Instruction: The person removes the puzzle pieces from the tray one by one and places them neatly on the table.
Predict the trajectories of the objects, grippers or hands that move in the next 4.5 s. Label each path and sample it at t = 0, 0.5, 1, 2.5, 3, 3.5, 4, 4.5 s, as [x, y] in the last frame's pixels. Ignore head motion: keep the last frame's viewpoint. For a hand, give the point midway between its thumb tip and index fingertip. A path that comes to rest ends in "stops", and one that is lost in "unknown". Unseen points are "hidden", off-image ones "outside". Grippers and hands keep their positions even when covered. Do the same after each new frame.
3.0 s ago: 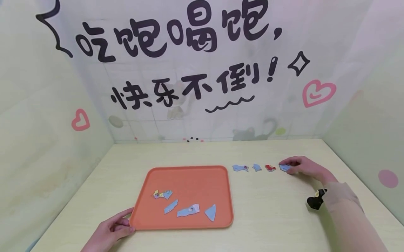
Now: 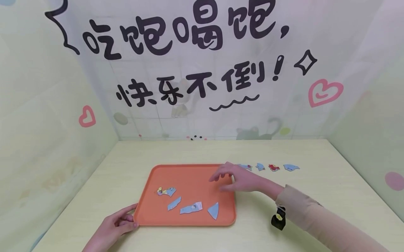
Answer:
blue triangular puzzle piece: [214, 210] [214, 210] [214, 211] [236, 177] [243, 176] [244, 186] [244, 188] [245, 189]
right hand: [208, 184] [205, 203] [206, 213] [226, 176] [234, 176] [234, 185] [235, 187] [236, 188]

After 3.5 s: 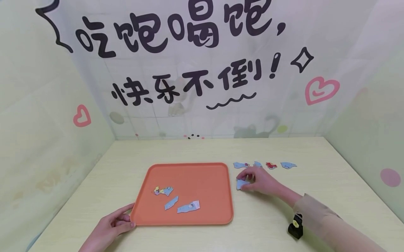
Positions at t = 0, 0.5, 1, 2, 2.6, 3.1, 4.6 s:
long blue puzzle piece with pink end: [189, 207] [189, 207] [189, 207] [189, 207] [189, 207] [189, 207] [196, 201]
right hand: [232, 184] [232, 185] [233, 187] [233, 186] [217, 178] [193, 189] [193, 200]

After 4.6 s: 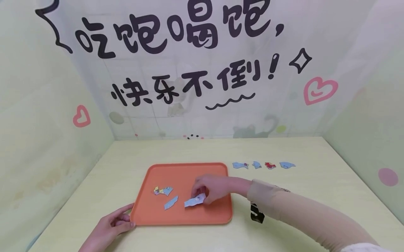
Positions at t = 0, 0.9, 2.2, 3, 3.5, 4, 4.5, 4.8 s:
long blue puzzle piece with pink end: [195, 201] [232, 170] [261, 183] [262, 186] stops
right hand: [192, 200] [228, 172] [258, 184] stops

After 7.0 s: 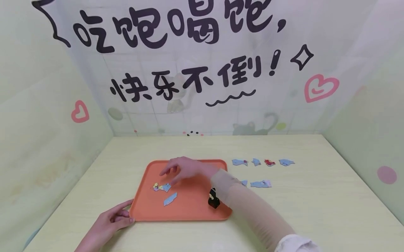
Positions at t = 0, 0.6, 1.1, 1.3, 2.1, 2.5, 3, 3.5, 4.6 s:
blue and yellow puzzle piece: [162, 188] [163, 187] [163, 186] [163, 186] [184, 167] [204, 158] [230, 156] [249, 158] [277, 176]
right hand: [159, 179] [160, 187] [162, 186] [162, 185] [181, 168] [203, 159] [226, 157] [246, 159] [274, 177]

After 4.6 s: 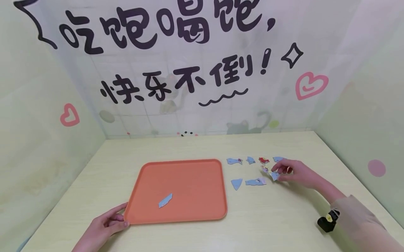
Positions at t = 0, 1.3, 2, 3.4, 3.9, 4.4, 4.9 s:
blue and yellow puzzle piece: [270, 174] [273, 180] stops
right hand: [267, 175] [271, 182] [271, 182] [219, 167] [188, 175] [168, 182] unknown

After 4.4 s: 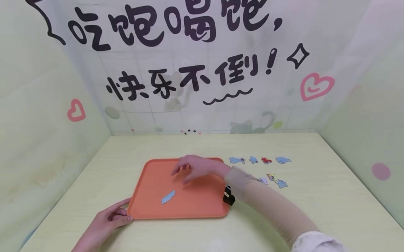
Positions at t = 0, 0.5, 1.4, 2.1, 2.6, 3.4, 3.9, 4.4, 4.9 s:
narrow blue puzzle piece: [168, 197] [168, 197] [169, 197] [169, 197] [174, 190] [195, 166] [220, 160] [242, 162] [263, 164]

